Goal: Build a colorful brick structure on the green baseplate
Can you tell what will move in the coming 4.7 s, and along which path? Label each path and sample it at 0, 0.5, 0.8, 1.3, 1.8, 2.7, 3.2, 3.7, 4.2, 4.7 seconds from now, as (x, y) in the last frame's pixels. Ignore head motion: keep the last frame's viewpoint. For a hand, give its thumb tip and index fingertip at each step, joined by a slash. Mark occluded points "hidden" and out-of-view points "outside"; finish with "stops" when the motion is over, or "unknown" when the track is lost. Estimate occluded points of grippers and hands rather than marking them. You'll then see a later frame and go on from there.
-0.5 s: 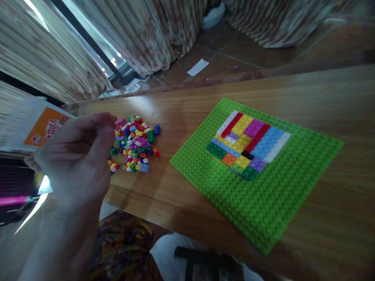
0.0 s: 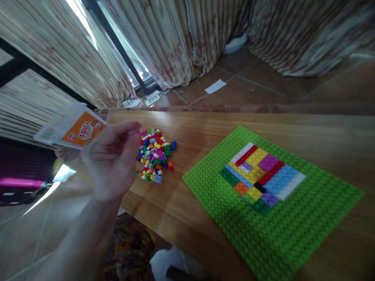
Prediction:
green baseplate with brick structure: (267, 191) (267, 191) (267, 191) (267, 191) (250, 194) (248, 184) (236, 181) (237, 184) (223, 183) (223, 183)
light blue square brick: (158, 180) (158, 180) (158, 180) (153, 179) outside (338, 156) (297, 149) (271, 150) (240, 155) (215, 171)
left hand: (141, 135)/(140, 125) (103, 131)/(108, 125) (96, 133)/(104, 128) (109, 133)/(120, 131) (202, 173)/(208, 154) (227, 203)/(217, 159) (222, 192)/(207, 149) (234, 188)/(230, 148) (227, 190)/(226, 148) (214, 168)/(220, 165)

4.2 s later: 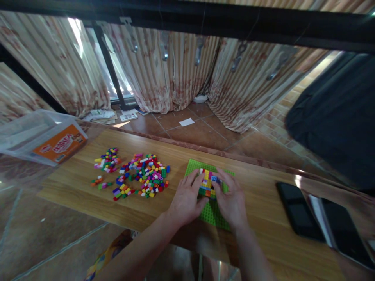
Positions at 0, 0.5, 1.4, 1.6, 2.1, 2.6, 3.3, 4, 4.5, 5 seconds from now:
light blue square brick: (214, 179) (206, 186) (215, 181) (212, 181) stops
small red brick: hidden hidden hidden hidden hidden hidden hidden hidden (164, 187) (157, 190)
left hand: (206, 199)/(206, 174) (204, 185)/(206, 184) (199, 181)/(203, 179) (197, 183)/(202, 177) (201, 187)/(206, 179) (202, 190)/(209, 181) (203, 190)/(209, 182) (148, 159)/(151, 155) (131, 154)/(133, 150) (134, 156)/(136, 152)
right hand: (215, 181)/(215, 169) (206, 189)/(211, 170) (214, 184)/(214, 180) (212, 182)/(213, 179) (210, 182)/(211, 176) (216, 176)/(218, 170) (213, 176)/(215, 170) (235, 174)/(232, 169) (168, 197)/(165, 192) (159, 192)/(158, 191)

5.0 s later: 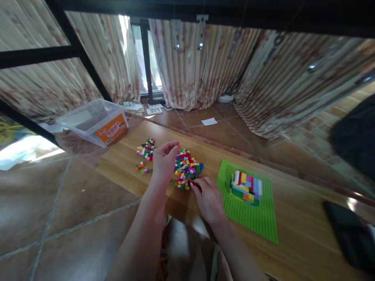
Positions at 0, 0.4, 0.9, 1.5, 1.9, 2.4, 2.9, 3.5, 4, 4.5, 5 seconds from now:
small red brick: (192, 183) (206, 178) (257, 183) (245, 181) hidden hidden hidden (249, 187) (249, 187) hidden hidden
left hand: (181, 147)/(181, 144) (199, 155)/(199, 153) (226, 181)/(231, 179) (231, 187)/(237, 182) (232, 190)/(240, 183) (235, 195)/(244, 183) (236, 194)/(244, 182) (229, 184)/(234, 171) (174, 143)/(172, 139) (155, 141)/(154, 139) (154, 140)/(154, 139)
right hand: (194, 185)/(192, 184) (212, 182)/(207, 178) (259, 182)/(252, 178) (247, 181)/(242, 181) (247, 180)/(241, 182) (247, 181)/(241, 184) (248, 178)/(249, 177) (274, 174)/(274, 170) (215, 182)/(210, 179) (201, 168)/(199, 166) (190, 159)/(189, 158)

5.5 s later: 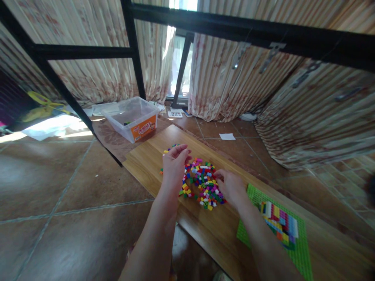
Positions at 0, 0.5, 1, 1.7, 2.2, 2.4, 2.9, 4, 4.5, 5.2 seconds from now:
small red brick: hidden hidden (214, 174) (268, 215) (285, 222) (279, 218) hidden (275, 216) stops
left hand: (190, 149)/(189, 147) (191, 149)/(189, 147) (203, 159)/(203, 159) (273, 221)/(276, 224) (264, 219)/(267, 210) (266, 224)/(272, 214) (266, 226)/(273, 216) (207, 165)/(208, 163) (194, 165)/(196, 164) (219, 170)/(220, 170)
right hand: (219, 178)/(213, 177) (208, 171)/(206, 170) (215, 176)/(214, 175) (270, 222)/(266, 215) (297, 227)/(287, 224) (285, 221)/(276, 218) (281, 219)/(273, 220) (328, 231)/(323, 225) (314, 228)/(307, 225) (325, 229)/(317, 222)

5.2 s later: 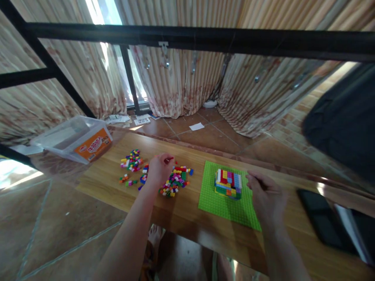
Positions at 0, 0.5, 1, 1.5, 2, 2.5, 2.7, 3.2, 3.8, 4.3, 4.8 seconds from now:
red brick: (167, 161) (183, 169) (189, 180) (178, 180) (152, 162) hidden hidden hidden hidden hidden hidden
tiny light blue brick: hidden hidden hidden hidden hidden hidden hidden (173, 170) (213, 186) (190, 191) (185, 188)
left hand: (172, 161)/(175, 161) (183, 172)/(184, 176) (189, 182)/(191, 183) (178, 184)/(182, 185) (161, 161)/(163, 159) (116, 153)/(116, 151) (118, 153)/(118, 150) (134, 151)/(135, 149) (211, 190)/(214, 188) (147, 167)/(149, 164) (152, 170)/(154, 169)
right hand: (249, 176)/(247, 173) (251, 177)/(248, 175) (245, 179)/(241, 176) (240, 179)/(238, 177) (200, 194)/(194, 194) (177, 192)/(172, 191) (175, 170)/(175, 168) (172, 172)/(168, 170) (210, 193)/(208, 185) (190, 192)/(189, 190) (183, 189)/(183, 184)

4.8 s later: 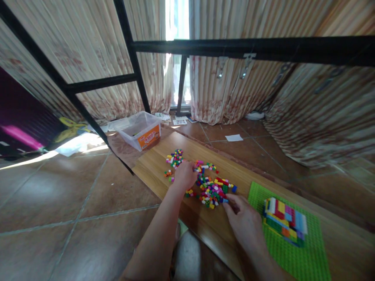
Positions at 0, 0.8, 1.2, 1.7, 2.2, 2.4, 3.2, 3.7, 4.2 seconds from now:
tiny light blue brick: (225, 201) (235, 195) (236, 198) (232, 203) (240, 197) stops
tiny yellow brick: hidden hidden (244, 201) (272, 209) (304, 217) (311, 222) (293, 219) hidden hidden
small yellow and green brick: hidden hidden (241, 199) (235, 209) (239, 216) stops
left hand: (194, 172)/(196, 171) (238, 197)/(240, 198) (244, 202)/(246, 204) (231, 203)/(238, 210) (227, 197)/(238, 199) (227, 210)/(228, 207) (217, 217)/(220, 217) (256, 221)/(255, 221) (266, 226)/(269, 218)
right hand: (226, 202)/(225, 197) (243, 194)/(237, 199) (250, 201)/(244, 205) (273, 208)/(274, 206) (309, 219)/(307, 216) (310, 223)/(308, 219) (297, 221)/(287, 212) (296, 220)/(281, 213) (295, 221)/(280, 214)

